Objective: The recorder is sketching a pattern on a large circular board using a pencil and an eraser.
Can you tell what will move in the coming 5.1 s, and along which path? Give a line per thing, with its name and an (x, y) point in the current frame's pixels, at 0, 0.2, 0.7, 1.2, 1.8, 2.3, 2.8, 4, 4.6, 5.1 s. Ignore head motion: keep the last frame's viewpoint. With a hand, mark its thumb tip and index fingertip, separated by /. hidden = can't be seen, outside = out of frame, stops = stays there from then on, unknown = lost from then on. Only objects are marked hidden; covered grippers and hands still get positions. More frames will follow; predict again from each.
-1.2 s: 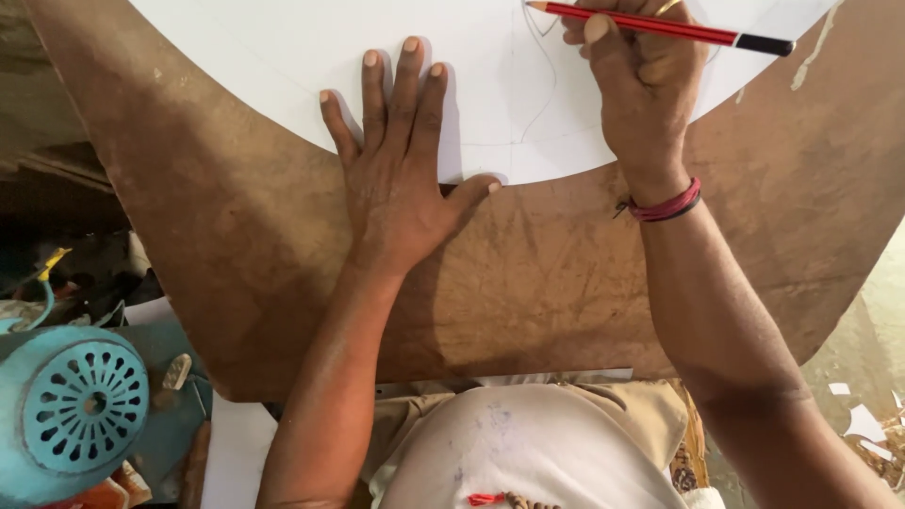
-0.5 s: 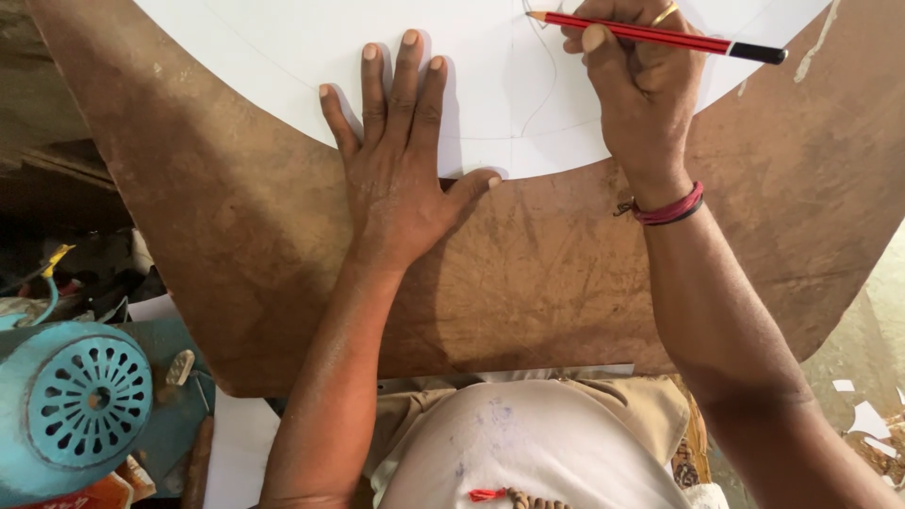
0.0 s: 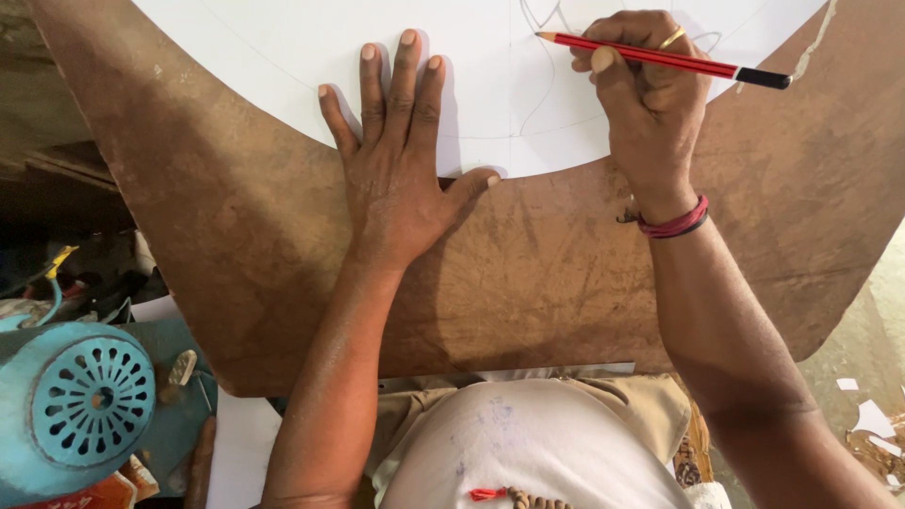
red pencil with black end: (663, 58) (666, 65) (672, 81) (674, 92) (673, 113) (666, 124) (652, 135) (636, 150) (637, 146) (650, 138)
right hand: (606, 51)/(599, 50) (609, 57)/(601, 52) (614, 67)/(609, 66) (617, 78)/(611, 79) (617, 97)/(611, 90) (610, 108)/(605, 104) (590, 120)/(593, 115) (573, 139)/(574, 137) (577, 133)/(578, 125) (591, 118)/(590, 114)

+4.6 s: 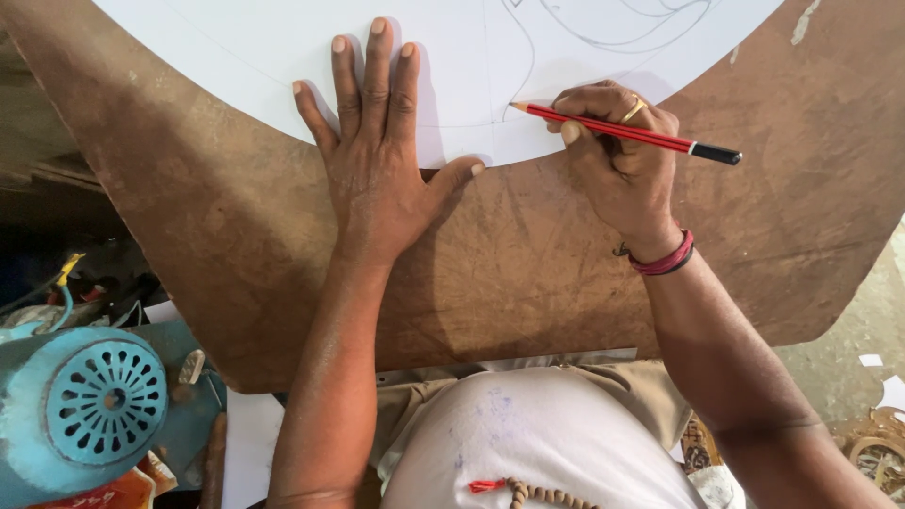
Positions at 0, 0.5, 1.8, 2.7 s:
red pencil with black end: (625, 131) (638, 123) (647, 107) (646, 104)
right hand: (562, 120)/(563, 112) (577, 104)/(576, 100) (593, 87)/(592, 77) (594, 83)/(592, 72)

